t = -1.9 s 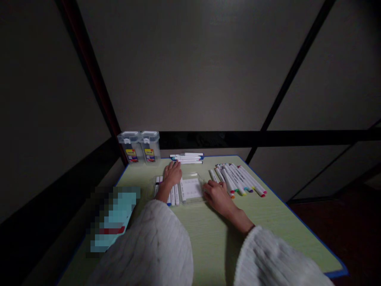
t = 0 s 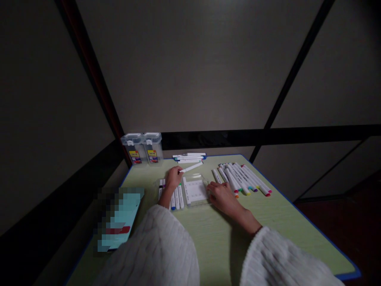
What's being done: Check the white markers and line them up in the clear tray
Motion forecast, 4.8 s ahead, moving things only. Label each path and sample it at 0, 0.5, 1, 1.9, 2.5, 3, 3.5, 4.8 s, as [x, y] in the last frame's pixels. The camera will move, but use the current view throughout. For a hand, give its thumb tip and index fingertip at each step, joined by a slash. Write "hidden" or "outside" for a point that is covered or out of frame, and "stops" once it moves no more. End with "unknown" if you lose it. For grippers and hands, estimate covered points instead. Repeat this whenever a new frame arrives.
white marker with dark cap: [191, 168] [191, 167] [191, 163] [201, 170] [198, 173] [195, 174] [195, 173] [192, 184]
left hand: [182, 172]/[184, 171] [181, 169]/[182, 166] [181, 165]/[181, 162] [188, 162]/[187, 166] [180, 158]/[180, 169] [179, 159]/[178, 168] [180, 158]/[181, 165] [189, 169]/[185, 166]
right hand: [214, 195]/[208, 193] [213, 195]/[208, 193] [213, 187]/[209, 184] [219, 175]/[218, 172] [216, 175]/[216, 181] [210, 180]/[212, 182] [208, 181]/[207, 182] [197, 203]/[191, 192]

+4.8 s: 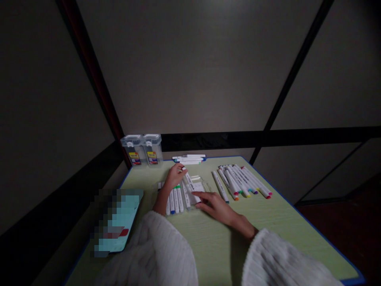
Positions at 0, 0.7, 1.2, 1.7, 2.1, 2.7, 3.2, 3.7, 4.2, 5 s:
white marker with dark cap: [191, 186] [191, 190] [191, 192] [190, 191] [190, 191] [190, 191] [189, 190] [190, 186] [193, 179] [204, 179]
left hand: [188, 170]/[184, 168] [189, 179]/[188, 172] [189, 180]/[188, 174] [189, 181]/[188, 175] [189, 180]/[188, 173] [190, 180]/[188, 173] [190, 180]/[188, 174] [189, 176]/[186, 169] [192, 168]/[187, 166] [196, 172]/[193, 170]
right hand: [196, 205]/[191, 194] [193, 209]/[191, 195] [192, 210]/[191, 196] [192, 209]/[191, 197] [192, 209]/[191, 197] [191, 209]/[191, 197] [190, 209]/[187, 201] [192, 206]/[189, 203] [200, 197]/[195, 189] [210, 192]/[208, 181]

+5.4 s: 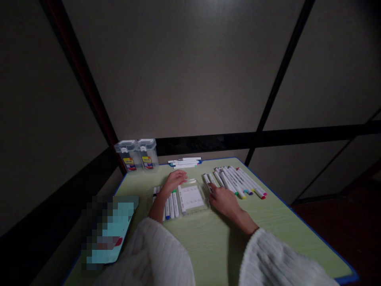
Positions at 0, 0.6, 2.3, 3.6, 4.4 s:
white marker with mint green cap: [186, 166] [186, 166] [186, 166] [184, 171] [190, 178]
left hand: [189, 175]/[186, 175] [182, 173]/[181, 173] [184, 170]/[187, 164] [180, 174]/[179, 169] [180, 173]/[177, 175]
right hand: [213, 194]/[210, 186] [211, 193]/[213, 193] [209, 201]/[206, 198] [209, 200]/[206, 199] [204, 187]/[203, 182]

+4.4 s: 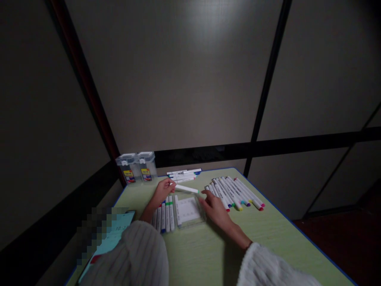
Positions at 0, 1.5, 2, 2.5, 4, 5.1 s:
white marker with mint green cap: [187, 189] [192, 194] [191, 194] [188, 195] [186, 205] [185, 210]
left hand: [176, 184]/[174, 186] [180, 187]/[179, 190] [179, 185]/[178, 190] [176, 183]/[174, 190] [182, 188]/[178, 188] [179, 193]/[180, 194]
right hand: [200, 199]/[200, 194] [202, 195]/[204, 199] [201, 194]/[204, 200] [198, 197]/[202, 204] [188, 220]/[185, 207] [183, 229]/[183, 211]

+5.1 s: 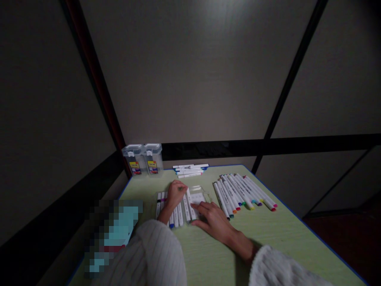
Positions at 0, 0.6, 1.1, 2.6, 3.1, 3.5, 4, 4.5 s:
right hand: [192, 224]/[191, 206] [191, 224]/[190, 208] [192, 223]/[190, 209] [194, 226]/[190, 213] stops

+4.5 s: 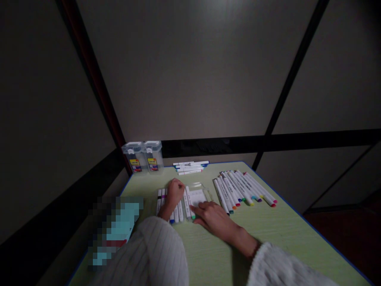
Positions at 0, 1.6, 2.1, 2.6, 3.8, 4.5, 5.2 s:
white marker with pale pink cap: [190, 172] [190, 172] [191, 171] [191, 174] [190, 179] [194, 186] [195, 188]
left hand: [181, 186]/[185, 189] [180, 180]/[184, 180] [179, 175]/[182, 171] [183, 178]/[184, 175] [179, 172]/[178, 174] [183, 174]/[183, 176] [185, 174]/[184, 177]
right hand: [195, 222]/[191, 209] [194, 222]/[187, 210] [194, 223]/[187, 210] [194, 223]/[186, 209] [193, 222]/[187, 210] [206, 195]/[206, 193] [206, 196]/[207, 199]

